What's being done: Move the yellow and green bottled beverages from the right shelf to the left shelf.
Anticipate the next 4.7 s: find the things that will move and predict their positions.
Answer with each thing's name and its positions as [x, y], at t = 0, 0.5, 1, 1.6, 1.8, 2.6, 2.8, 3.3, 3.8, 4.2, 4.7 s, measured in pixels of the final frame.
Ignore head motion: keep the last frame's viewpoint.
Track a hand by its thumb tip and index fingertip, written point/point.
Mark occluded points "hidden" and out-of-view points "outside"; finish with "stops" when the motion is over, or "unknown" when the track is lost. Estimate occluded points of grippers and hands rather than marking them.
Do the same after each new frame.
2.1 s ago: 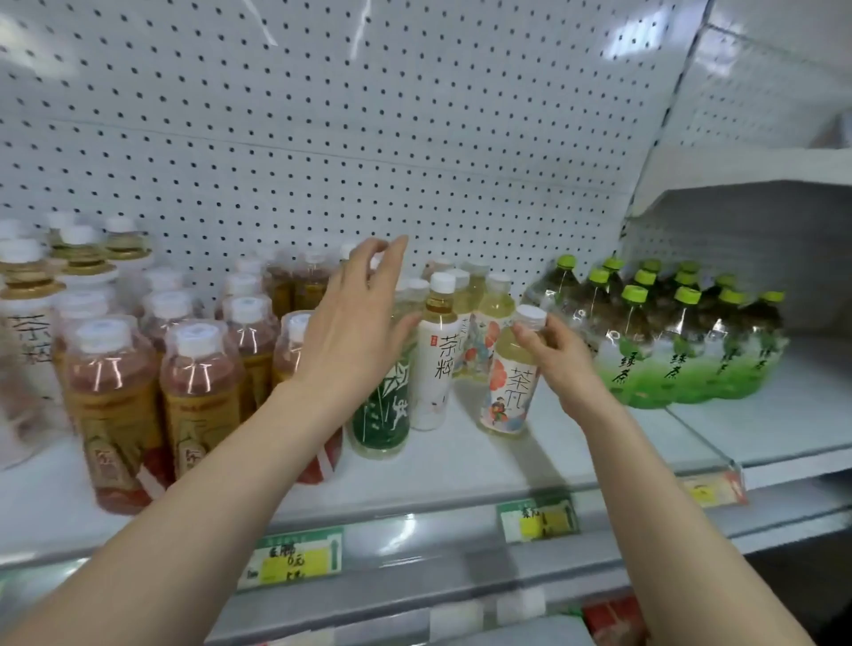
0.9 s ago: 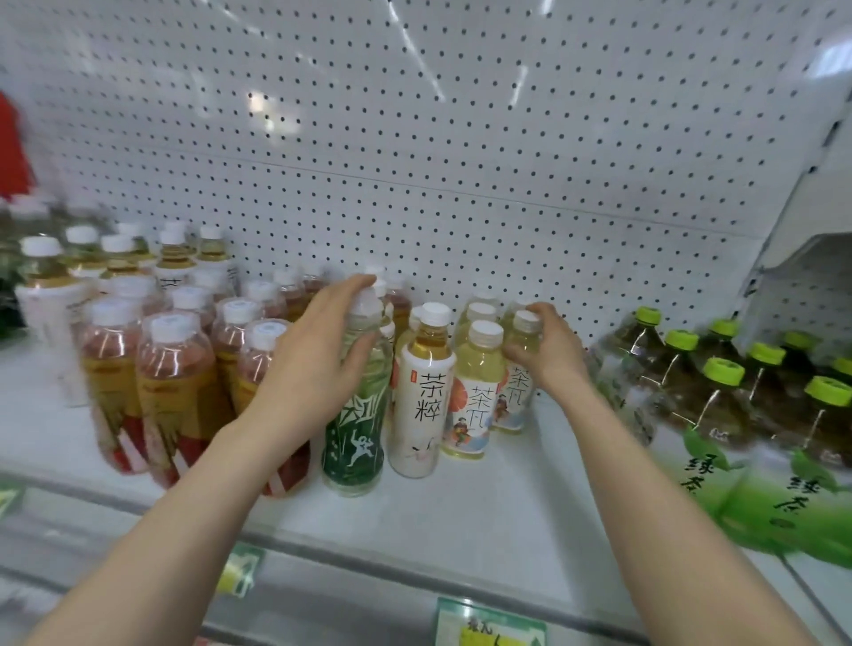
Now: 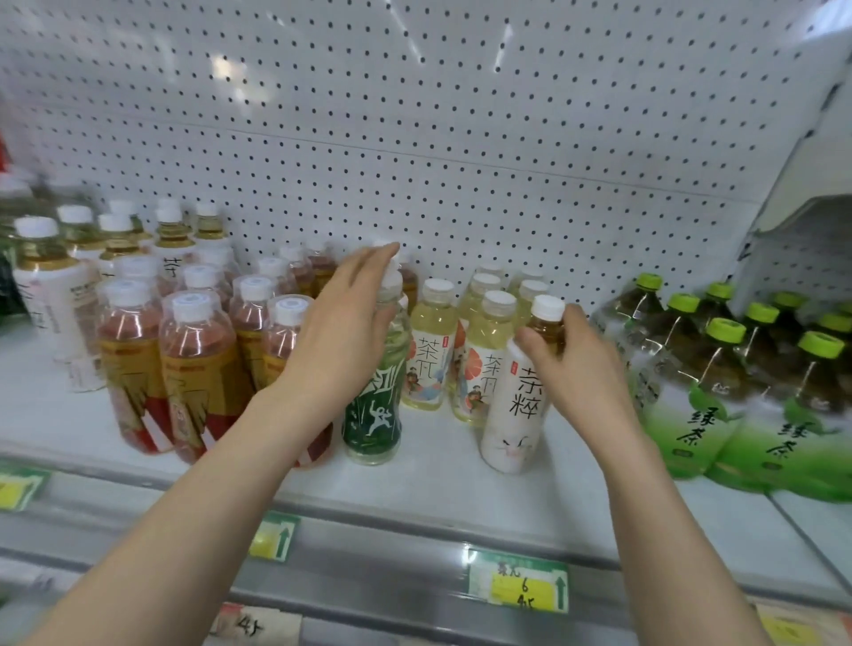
yellow tea bottle with colorful label: [429, 346] [440, 386] [502, 432] [525, 400] [519, 380] [526, 351] stops
green sports drink bottle: [377, 389] [377, 389] [377, 389] [377, 389] [377, 389] [377, 389] [387, 375] [482, 385] [482, 334] [465, 379] [363, 364]
white tea bottle with pink motif: [520, 390] [586, 395] [614, 363] [614, 363] [614, 363] [590, 384] [583, 398] [555, 419] [392, 386] [390, 380] [375, 373]
left hand: [383, 301]/[387, 235] [445, 320]/[442, 274] [535, 358]/[528, 315] [501, 316]/[493, 287] [487, 319]/[483, 277] [400, 314]/[358, 246] [398, 308]/[372, 267] [504, 319]/[483, 277] [425, 411]/[411, 356] [421, 400]/[395, 344] [241, 393]/[231, 341]
right hand: [522, 329]/[543, 329] [592, 332]/[611, 326] [597, 343]/[599, 312] [519, 368]/[545, 310] [519, 350]/[535, 290] [592, 315]/[622, 308] [587, 323]/[607, 327] [553, 342]/[558, 340] [404, 305]/[409, 296] [456, 326]/[493, 306] [385, 238]/[381, 224]

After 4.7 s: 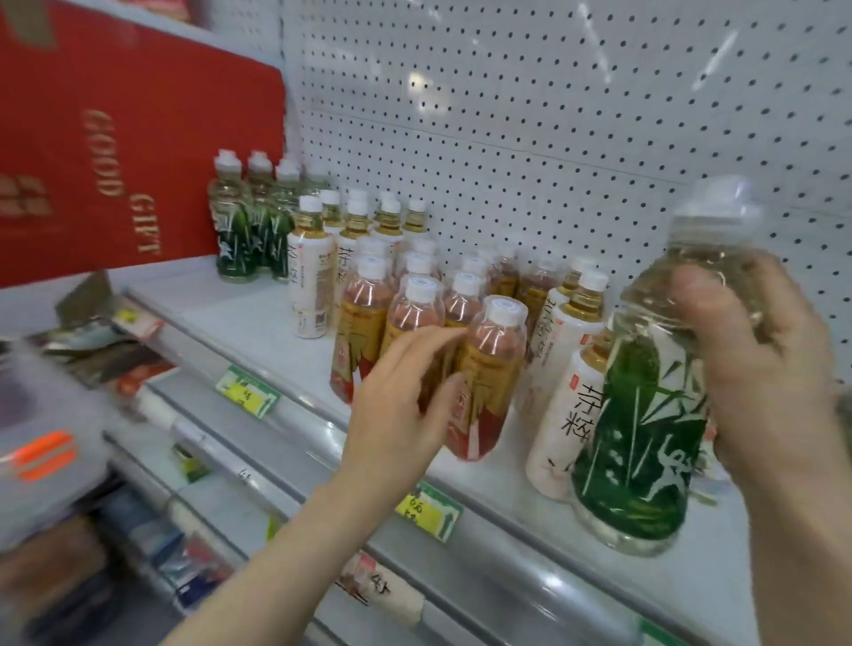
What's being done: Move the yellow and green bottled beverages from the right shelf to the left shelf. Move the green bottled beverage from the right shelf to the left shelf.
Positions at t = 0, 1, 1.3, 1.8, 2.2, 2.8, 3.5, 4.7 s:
green sports drink bottle: [659, 386] [245, 231] [254, 233] [250, 226] [253, 226] [241, 223] [246, 235] [246, 235]
white tea bottle with pink motif: [570, 416] [570, 416] [570, 416] [570, 416] [570, 416] [570, 416] [570, 416] [613, 407]
left hand: [457, 376]/[460, 327] [224, 219]/[206, 188] [232, 226]/[217, 191] [228, 226]/[215, 188] [224, 225]/[216, 189] [213, 228]/[202, 192] [364, 299]/[379, 236] [605, 315]/[585, 282]
right hand: [702, 260]/[682, 245] [222, 185]/[271, 177] [224, 209]/[277, 197] [223, 206]/[273, 188] [226, 202]/[276, 188] [233, 212]/[266, 186] [458, 322]/[508, 297] [583, 380]/[646, 355]

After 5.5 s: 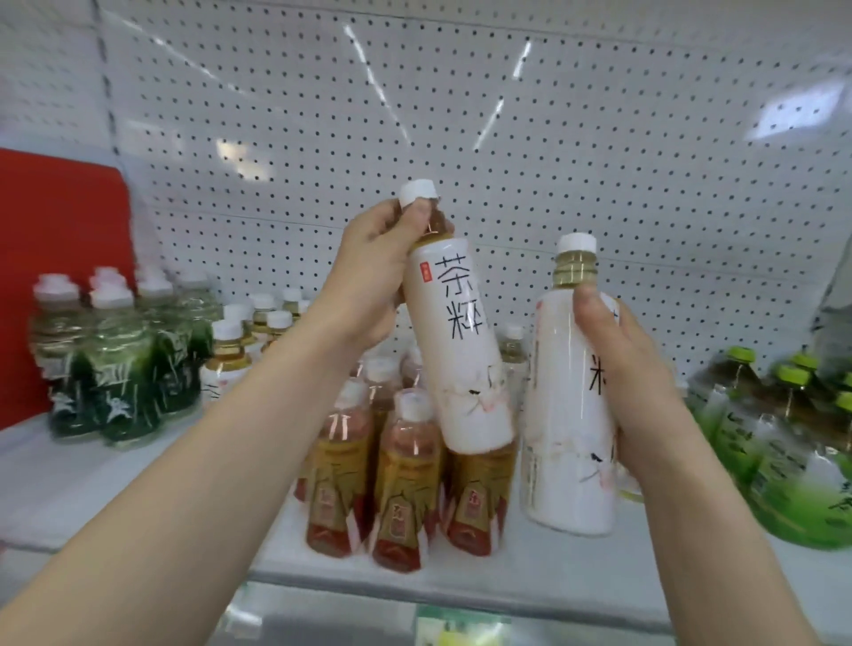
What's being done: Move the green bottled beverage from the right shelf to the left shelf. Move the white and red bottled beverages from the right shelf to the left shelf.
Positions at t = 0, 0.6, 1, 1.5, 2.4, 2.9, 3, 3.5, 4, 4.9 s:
white tea bottle with pink motif: [572, 393] [243, 416] [267, 434] [283, 412] [257, 384] stops
white tea bottle with pink motif: [455, 326] [115, 396] [174, 419] [195, 423] [165, 411] stops
white tea bottle with green leaf motif: [511, 357] [511, 357] [511, 357] [511, 357] [505, 369] [568, 451] [576, 456] [568, 472] stops
red and gold energy drink bottle: hidden hidden hidden hidden [421, 364] [421, 364] [421, 364] [421, 364] [475, 378] [468, 376]
red and gold energy drink bottle: hidden hidden hidden hidden hidden hidden hidden [411, 339] [428, 366] [423, 372]
left hand: [421, 206]/[443, 216] [62, 301]/[93, 299] [143, 349]/[156, 328] [167, 372]/[180, 324] [395, 404]/[402, 379] [391, 400]/[401, 383] [391, 399]/[401, 383] [401, 317]/[411, 304] [427, 349]/[442, 328] [427, 348]/[446, 330]
right hand: [582, 286]/[554, 303] [163, 368]/[224, 333] [200, 403]/[262, 372] [231, 393]/[281, 371] [484, 381]/[519, 359] [548, 434]/[582, 401] [555, 445]/[590, 411] [408, 347]/[416, 331] [482, 367]/[469, 349] [454, 339]/[487, 337]

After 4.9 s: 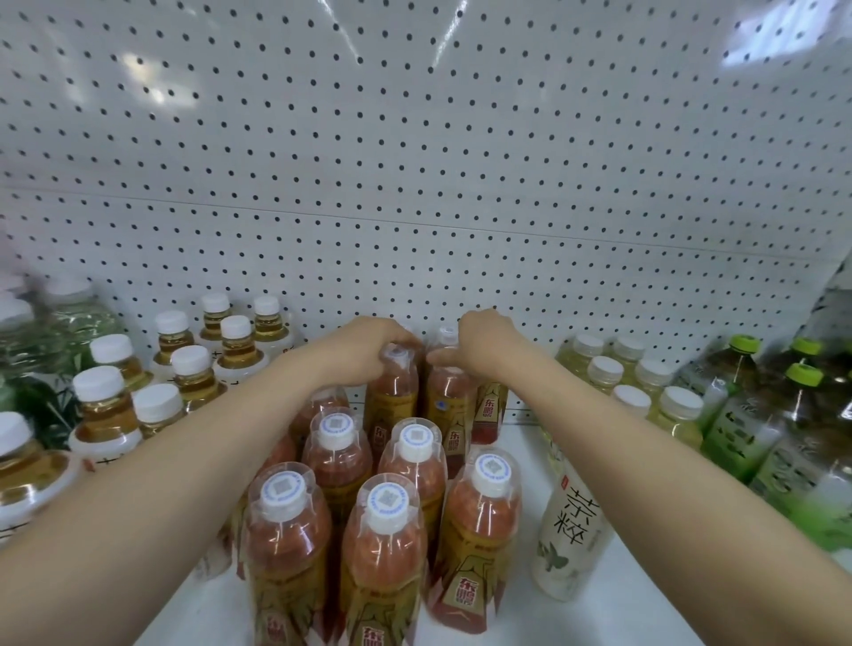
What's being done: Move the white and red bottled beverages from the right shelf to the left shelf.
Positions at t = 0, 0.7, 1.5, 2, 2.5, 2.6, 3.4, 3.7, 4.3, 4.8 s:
red and gold energy drink bottle: [286, 559] [286, 559] [286, 559] [286, 559] [295, 544] [294, 545] [328, 550] [374, 550] [483, 528] [482, 544]
red and gold energy drink bottle: [383, 566] [383, 566] [383, 566] [383, 566] [383, 566] [383, 566] [445, 504] [449, 632] stops
red and gold energy drink bottle: [475, 539] [475, 539] [496, 422] [497, 496] [497, 496] hidden hidden hidden hidden hidden
red and gold energy drink bottle: [417, 459] [417, 459] [421, 476] [447, 508] [507, 493] [506, 562] stops
red and gold energy drink bottle: [337, 456] [337, 456] [337, 456] [337, 456] [337, 456] [337, 456] [337, 456] [337, 456] [378, 516] [396, 503]
red and gold energy drink bottle: [450, 406] [444, 400] [443, 450] [443, 450] [443, 450] [445, 488] [442, 399] hidden hidden hidden
left hand: [396, 368]/[418, 340] [410, 367]/[424, 339] [416, 455]/[436, 432] [335, 462]/[340, 425] [310, 558]/[290, 449] [313, 567]/[296, 464] [341, 614]/[308, 491] [395, 614]/[350, 510] [394, 477]/[386, 393] [347, 459]/[334, 395]
right hand: [430, 355]/[470, 354] [430, 379]/[454, 369] [509, 375]/[489, 346] [441, 467]/[445, 409] [526, 406]/[513, 375] [442, 434]/[439, 398] [445, 441]/[453, 388] [348, 499]/[357, 454] [472, 501]/[477, 422] [457, 489]/[466, 411]

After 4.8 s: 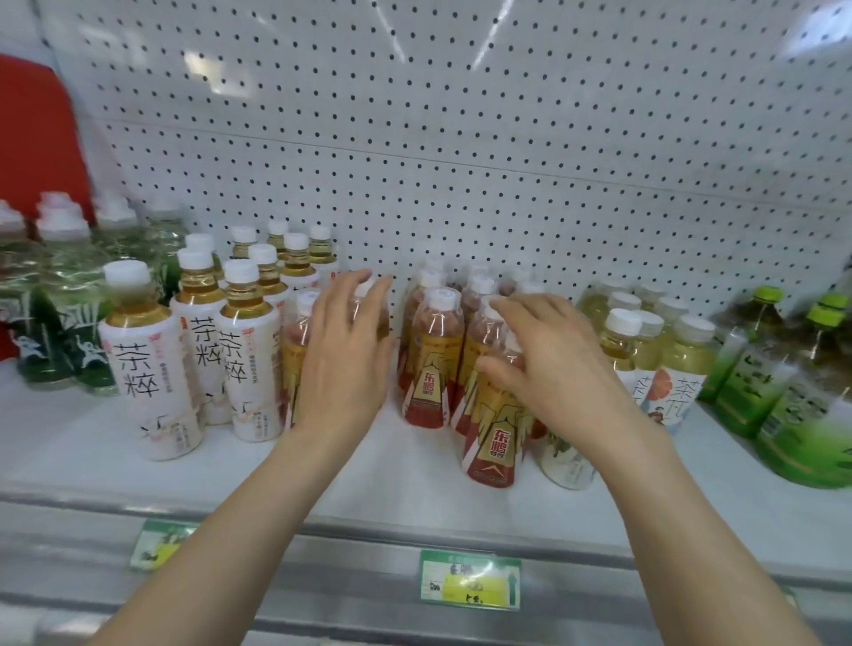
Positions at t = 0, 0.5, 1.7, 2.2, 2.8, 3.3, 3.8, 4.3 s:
white tea bottle with green leaf motif: [586, 424] [586, 424] [592, 414] [353, 402] [207, 390] [222, 388] stops
red and gold energy drink bottle: [498, 416] [516, 406] [516, 406] [516, 406] [516, 406] [516, 406] [516, 415] [543, 406]
red and gold energy drink bottle: [298, 353] [289, 385] [392, 392] [376, 373] [376, 373] [376, 373] [395, 391] [426, 392]
red and gold energy drink bottle: [369, 306] [359, 353] [459, 396] [459, 396] [459, 396] [459, 396] [457, 398] [485, 400]
left hand: [386, 337]/[379, 277] [323, 360]/[313, 306] [417, 370]/[399, 299] [238, 366]/[226, 318] [172, 389]/[141, 328] [150, 361]/[108, 276] [435, 382]/[404, 316] [456, 382]/[426, 317]
right hand: [479, 359]/[490, 300] [345, 300]/[362, 280] [586, 339]/[600, 322] [344, 308]/[353, 308] [181, 329]/[206, 307] [230, 308]/[266, 288] [513, 342]/[534, 323] [530, 333]/[547, 318]

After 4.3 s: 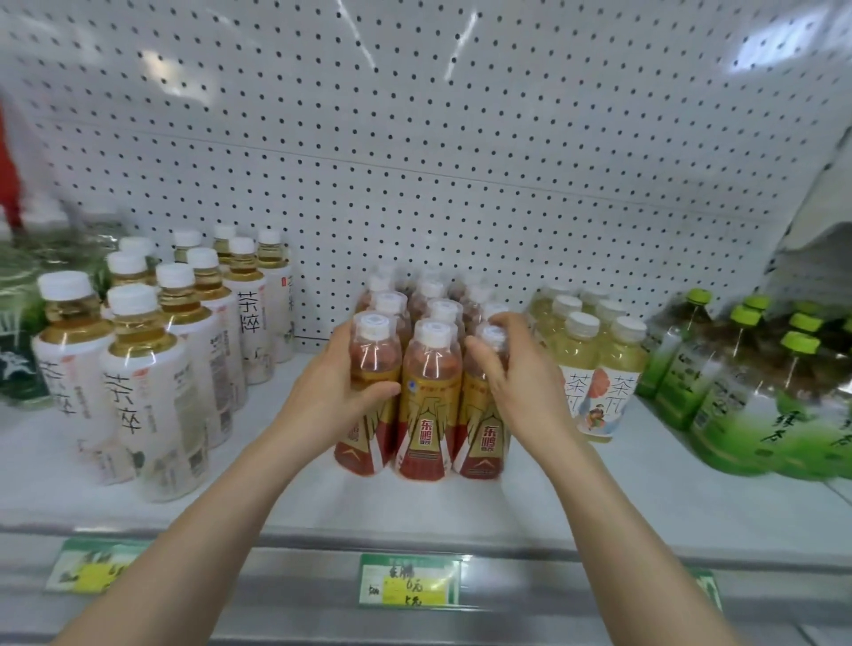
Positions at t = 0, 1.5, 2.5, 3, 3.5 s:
white tea bottle with pink motif: [196, 346] [196, 346] [196, 346] [196, 346] [151, 301]
red and gold energy drink bottle: [483, 406] [483, 408] [473, 393] stops
red and gold energy drink bottle: [369, 396] [371, 387] [377, 366] stops
red and gold energy drink bottle: [429, 402] [429, 401] [428, 379] stops
left hand: [399, 385]/[370, 321] [416, 427]/[334, 330] [142, 264]/[157, 240] [114, 248]/[135, 229] [114, 295]/[124, 258]
right hand: [470, 336]/[489, 320] [490, 337]/[504, 318] [210, 273]/[211, 255] [195, 241]/[204, 244] [159, 273]/[171, 274]

